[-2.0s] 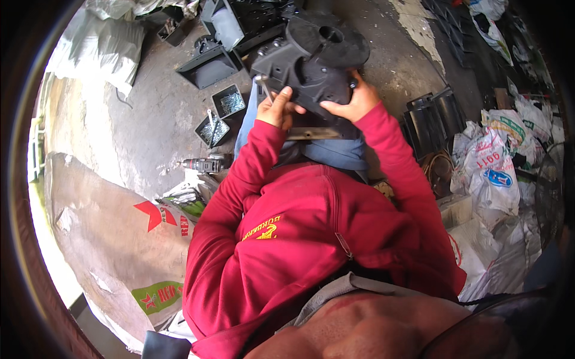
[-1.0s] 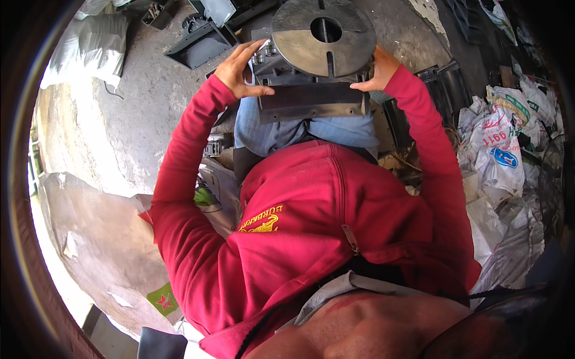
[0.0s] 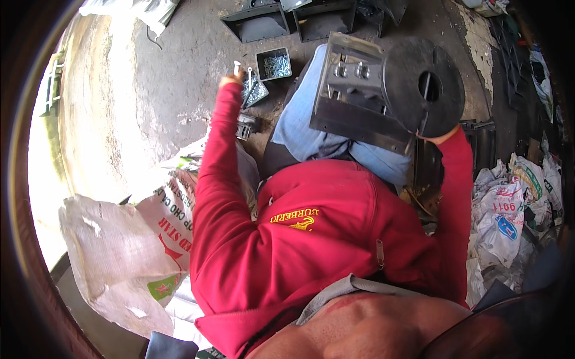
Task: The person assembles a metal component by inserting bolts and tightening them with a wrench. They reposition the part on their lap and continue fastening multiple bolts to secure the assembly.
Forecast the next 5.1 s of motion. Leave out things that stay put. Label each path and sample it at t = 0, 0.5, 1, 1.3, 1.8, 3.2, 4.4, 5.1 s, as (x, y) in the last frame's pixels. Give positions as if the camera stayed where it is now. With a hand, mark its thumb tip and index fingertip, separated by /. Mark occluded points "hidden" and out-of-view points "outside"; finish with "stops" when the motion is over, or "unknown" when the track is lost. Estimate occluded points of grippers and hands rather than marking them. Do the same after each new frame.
black bracket assembly with round disc: (382, 92) (396, 112) (401, 121) (400, 117) (392, 97) (389, 106) (399, 112) (399, 112)
silver combination wrench: (237, 69) (285, 62) (280, 62) (277, 62) (293, 116) (265, 84) (368, 165) (329, 114)
left hand: (248, 70)/(241, 73) (282, 67)/(283, 63) (288, 73)/(282, 73) (280, 67)/(279, 67) (304, 127)/(312, 119) (266, 94)/(259, 92) (357, 162)/(369, 152) (335, 126)/(334, 106)
right hand: (416, 128)/(424, 98) (430, 137)/(435, 110) (432, 135)/(436, 111) (436, 131)/(441, 110) (403, 146)/(369, 140) (400, 141)/(387, 136) (372, 133)/(349, 127) (334, 153)/(325, 146)

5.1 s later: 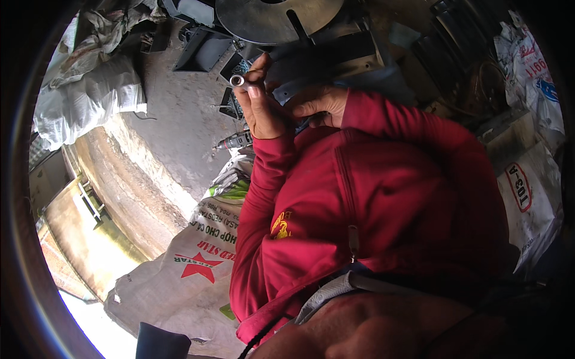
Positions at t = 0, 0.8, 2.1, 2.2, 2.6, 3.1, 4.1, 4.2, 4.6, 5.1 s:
black bracket assembly with round disc: (301, 38) (301, 38) (301, 38) (301, 38) (301, 38) (292, 20) (291, 22) (290, 22) (277, 26) (277, 26)
silver combination wrench: (246, 83) (293, 133) (309, 94) (309, 93) (290, 109) (205, 67) (239, 45) stops
small steel bolt: hidden hidden hidden hidden hidden (229, 50) (273, 62) (273, 63) (269, 62) (267, 62)
left hand: (252, 89)/(252, 73) (278, 119)/(290, 110) (317, 118)/(314, 102) (317, 118)/(314, 102) (291, 106)/(285, 92) (223, 57)/(227, 47) (264, 59)/(245, 31) (264, 59)/(245, 30) (264, 59)/(244, 30) (263, 55)/(247, 24)
right hand: (295, 109)/(287, 108) (294, 121)/(293, 130) (306, 80)/(285, 89) (306, 80)/(284, 89) (300, 94)/(291, 92) (313, 60)/(308, 66) (281, 66)/(279, 72) (280, 65)/(278, 70) (280, 64)/(282, 69) (281, 54)/(288, 65)

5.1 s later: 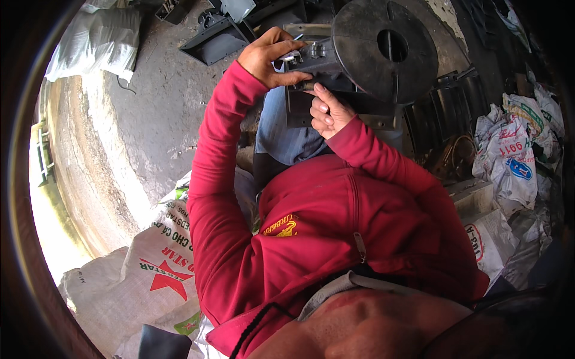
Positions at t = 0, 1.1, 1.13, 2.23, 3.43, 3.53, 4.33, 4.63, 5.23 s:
silver combination wrench: (287, 57) (239, 84) (244, 89) (285, 125) (258, 126) (265, 122) (276, 97) (283, 105) (285, 115)
left hand: (304, 79)/(307, 44) (263, 81)/(269, 66) (263, 85)/(270, 73) (285, 99)/(296, 93) (261, 106)/(271, 97) (268, 102)/(280, 93) (295, 94)/(291, 84) (296, 93)/(293, 82) (287, 98)/(297, 85)

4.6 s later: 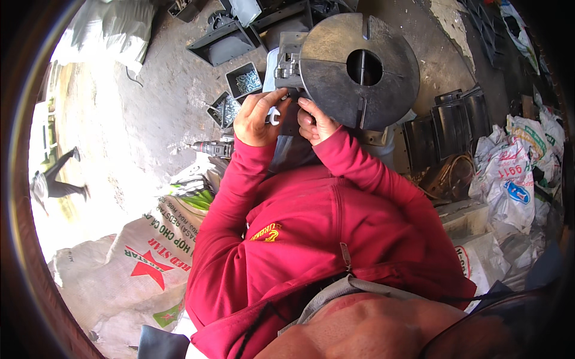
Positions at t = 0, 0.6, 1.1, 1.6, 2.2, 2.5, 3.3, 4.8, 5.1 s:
black bracket assembly with round disc: (346, 79) (332, 80) (332, 79) (332, 78) (330, 80) (334, 79) (336, 83) (345, 81) (339, 81)
silver combination wrench: (271, 114) (273, 124) (274, 118) (278, 110) (272, 111) (273, 110) (254, 74) (266, 110) (270, 107)
left hand: (285, 103)/(282, 92) (278, 107)/(287, 96) (276, 102)/(279, 93) (273, 101)/(280, 91) (275, 104)/(280, 92) (279, 104)/(286, 91) (279, 109)/(275, 49) (283, 105)/(280, 94) (280, 101)/(274, 94)
right hand: (303, 101)/(309, 112) (302, 99)/(301, 112) (304, 99)/(295, 107) (302, 98)/(300, 112) (300, 97)/(299, 111) (304, 96)/(302, 111) (307, 98)/(305, 111) (301, 96)/(306, 104) (303, 97)/(303, 104)

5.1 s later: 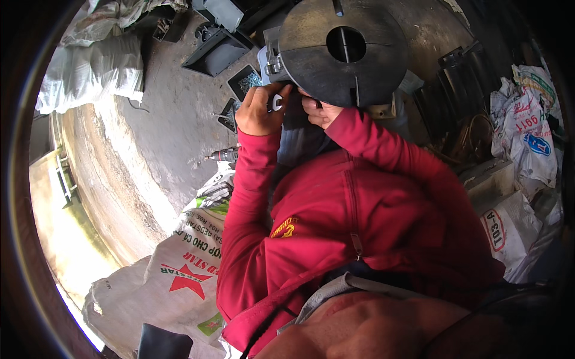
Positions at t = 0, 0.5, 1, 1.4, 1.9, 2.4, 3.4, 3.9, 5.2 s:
right hand: (306, 85)/(307, 92) (307, 88)/(311, 98) (306, 93)/(306, 97) (307, 93)/(309, 99) (306, 93)/(307, 96) (306, 90)/(310, 98) (306, 86)/(314, 99) (309, 87)/(316, 103) (310, 81)/(314, 98)

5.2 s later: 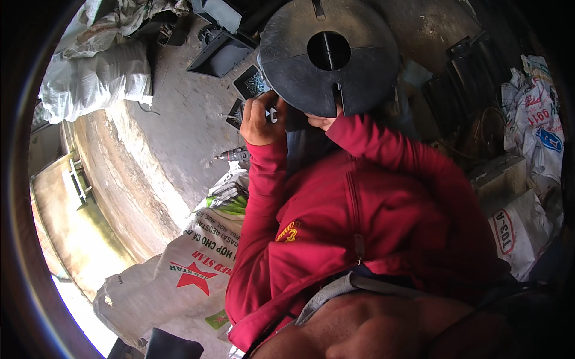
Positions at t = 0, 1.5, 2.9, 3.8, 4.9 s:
black bracket assembly with round disc: (330, 67) (334, 66) (338, 63) stops
silver combination wrench: (270, 114) (269, 115) (275, 108) (270, 114) (300, 132)
left hand: (281, 98)/(274, 92) (280, 100)/(273, 91) (283, 97)/(275, 90) (282, 99)/(273, 92) (297, 123)/(320, 134)

